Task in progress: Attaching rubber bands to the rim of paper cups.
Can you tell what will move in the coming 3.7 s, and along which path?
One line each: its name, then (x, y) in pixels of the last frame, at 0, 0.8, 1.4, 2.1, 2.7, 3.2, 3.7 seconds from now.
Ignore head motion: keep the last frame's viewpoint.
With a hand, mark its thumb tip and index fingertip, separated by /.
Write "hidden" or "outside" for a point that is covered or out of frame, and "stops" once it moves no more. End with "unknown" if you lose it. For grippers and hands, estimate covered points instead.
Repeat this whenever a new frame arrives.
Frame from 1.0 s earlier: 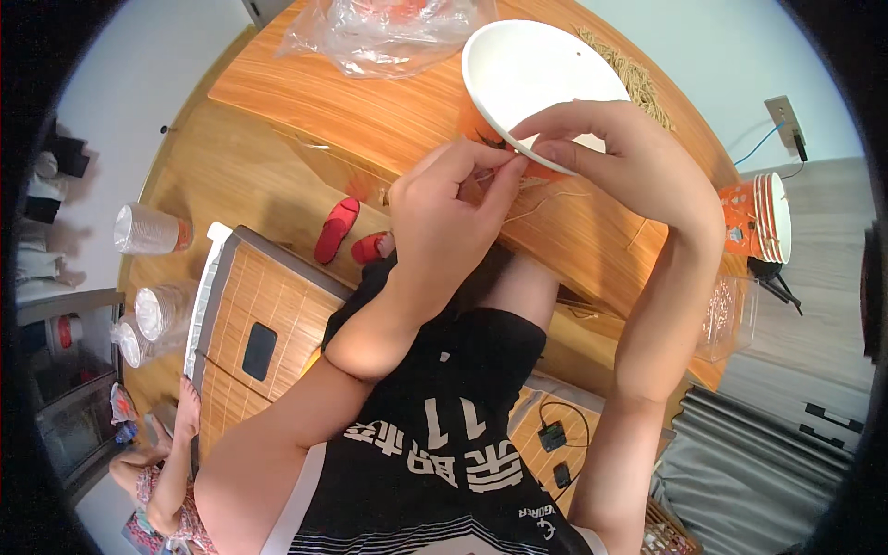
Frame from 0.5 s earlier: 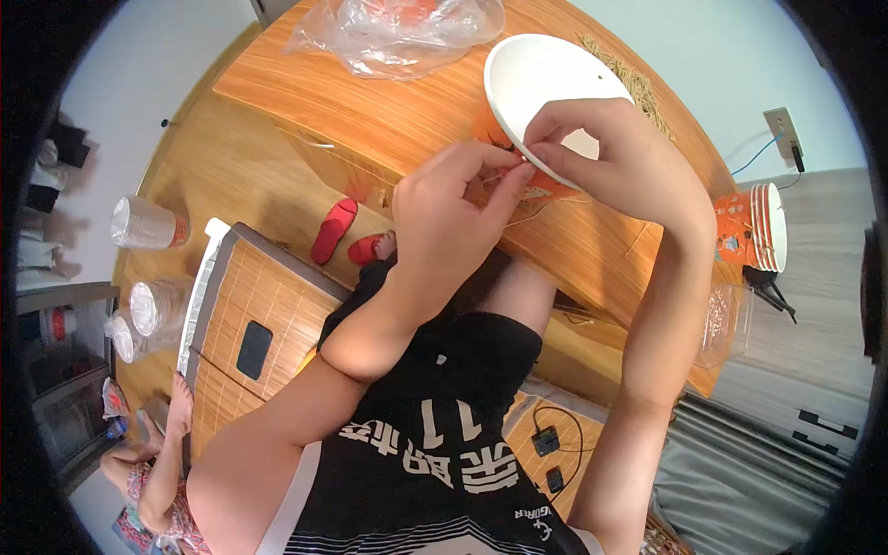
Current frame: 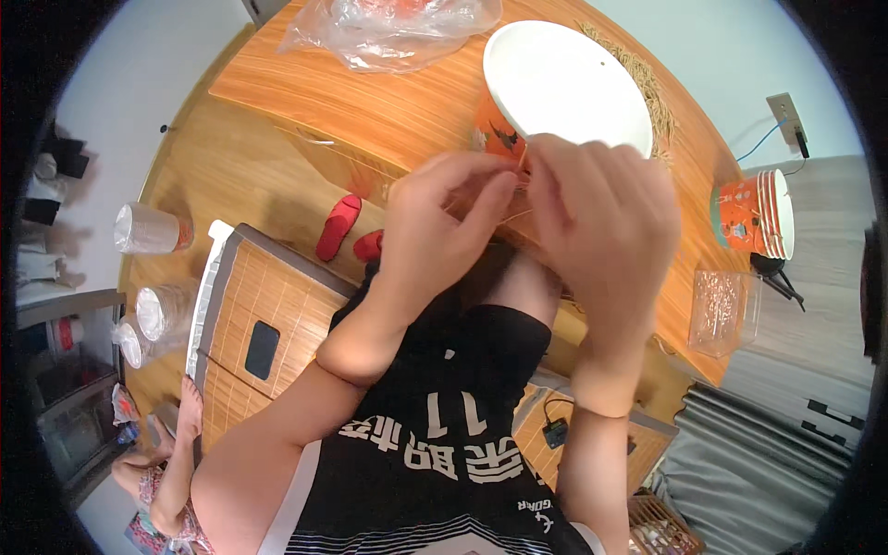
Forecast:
large orange paper cup with white interior: (562, 100) (566, 114) (563, 112) (559, 123) (561, 124) (551, 125) (544, 125)
tan string band: (523, 160) (501, 160) (508, 159) (526, 174) (525, 175) (533, 185) (526, 182)
left hand: (503, 181)/(502, 168) (493, 146)/(492, 140) (498, 151)/(495, 138) (516, 190)/(520, 180) (513, 191)/(517, 174) (518, 203)/(521, 186) (509, 196)/(513, 182)
right hand: (552, 166)/(552, 161) (483, 202)/(526, 190) (505, 187)/(487, 174) (488, 201)/(502, 194) (517, 204)/(531, 190) (545, 219)/(543, 194) (531, 210)/(551, 197)

